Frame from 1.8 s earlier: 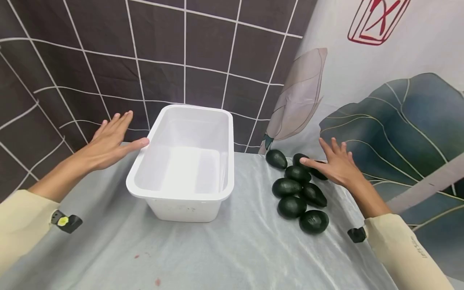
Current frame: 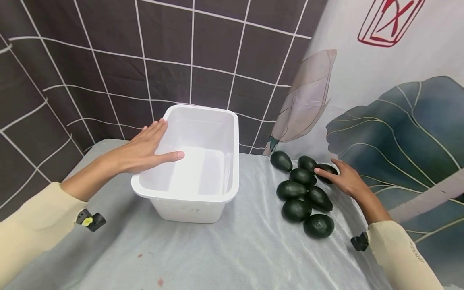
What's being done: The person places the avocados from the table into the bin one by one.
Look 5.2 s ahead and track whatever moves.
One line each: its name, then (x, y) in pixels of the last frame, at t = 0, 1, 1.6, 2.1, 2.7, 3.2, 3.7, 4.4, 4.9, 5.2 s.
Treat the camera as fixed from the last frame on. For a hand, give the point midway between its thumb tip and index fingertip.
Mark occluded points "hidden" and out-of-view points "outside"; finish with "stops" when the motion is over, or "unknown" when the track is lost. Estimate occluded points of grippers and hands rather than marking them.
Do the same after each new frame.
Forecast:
dark green avocado: (326, 172) (328, 172) (329, 173) (332, 166) (330, 152) (322, 143) (312, 134) (295, 123) (280, 117) (274, 116)
right hand: (331, 164) (332, 170) (333, 170) (338, 163) (335, 150) (327, 141) (317, 133) (297, 122) (283, 115) (278, 114)

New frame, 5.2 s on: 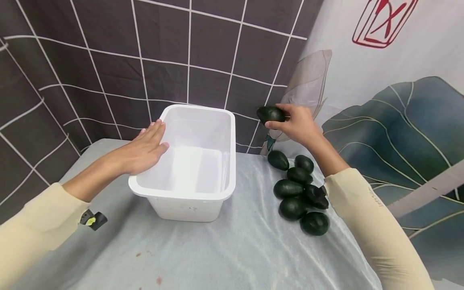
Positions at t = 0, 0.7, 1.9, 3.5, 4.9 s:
dark green avocado: (270, 115) (255, 112) (228, 108) (187, 149) (187, 149)
right hand: (275, 114) (258, 111) (231, 107) (239, 115) (271, 134)

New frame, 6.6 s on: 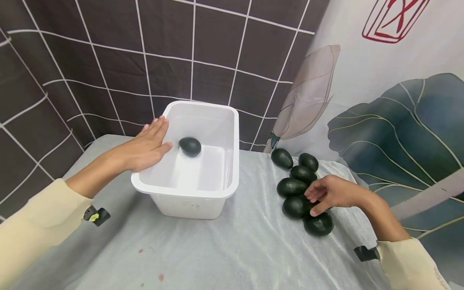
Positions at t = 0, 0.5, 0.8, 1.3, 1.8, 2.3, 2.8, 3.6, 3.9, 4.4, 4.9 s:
dark green avocado: (318, 224) (318, 224) (318, 222) (316, 219) (312, 207) (300, 193) (293, 185) (294, 169) (298, 153) (294, 149) (293, 134)
dark green avocado: (297, 207) (297, 207) (297, 207) (295, 205) (291, 200) (282, 188) (276, 185) (297, 200) stops
dark green avocado: (291, 187) (291, 187) (291, 187) (291, 187) (290, 181) (283, 170) (279, 166) (282, 169) stops
right hand: (312, 206) (324, 217) (328, 225) (325, 221) (319, 211) (305, 198) (299, 189) (300, 171) (303, 157) (300, 150) (299, 136)

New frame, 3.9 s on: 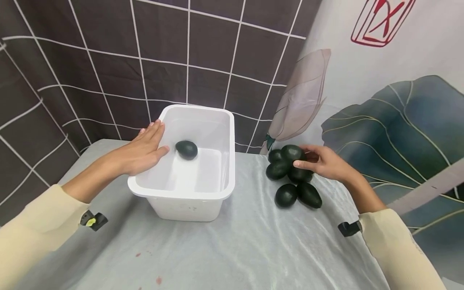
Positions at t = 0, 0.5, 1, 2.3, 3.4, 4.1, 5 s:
dark green avocado: (292, 154) (289, 150) (287, 136) (264, 116) (232, 109) (218, 112) (209, 151)
right hand: (298, 158) (295, 151) (293, 137) (268, 117) (234, 110) (220, 113) (225, 114)

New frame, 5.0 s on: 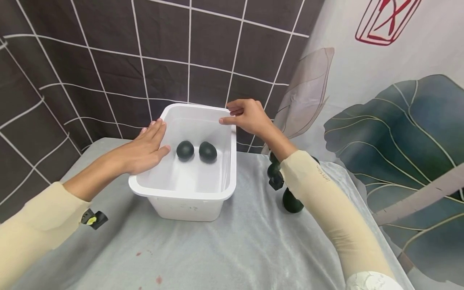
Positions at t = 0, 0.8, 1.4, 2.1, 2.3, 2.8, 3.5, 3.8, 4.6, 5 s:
right hand: (226, 113) (250, 119) (261, 128) (279, 136) (284, 137) (293, 141) (310, 146) (315, 149) (322, 158) (320, 161)

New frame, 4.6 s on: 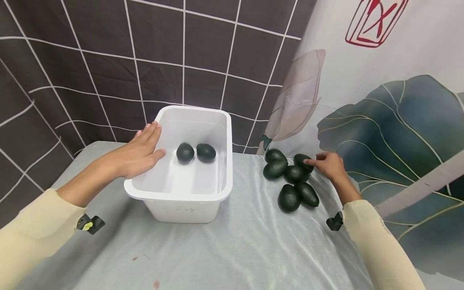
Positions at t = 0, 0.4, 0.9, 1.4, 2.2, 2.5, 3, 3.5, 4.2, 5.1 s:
dark green avocado: (304, 163) (302, 162) (301, 162) (304, 160) (306, 149) (302, 144) (294, 135) (283, 128) (267, 120) (251, 112)
right hand: (316, 158) (314, 161) (309, 162) (311, 160) (314, 149) (310, 145) (301, 136) (289, 129) (273, 120) (259, 112)

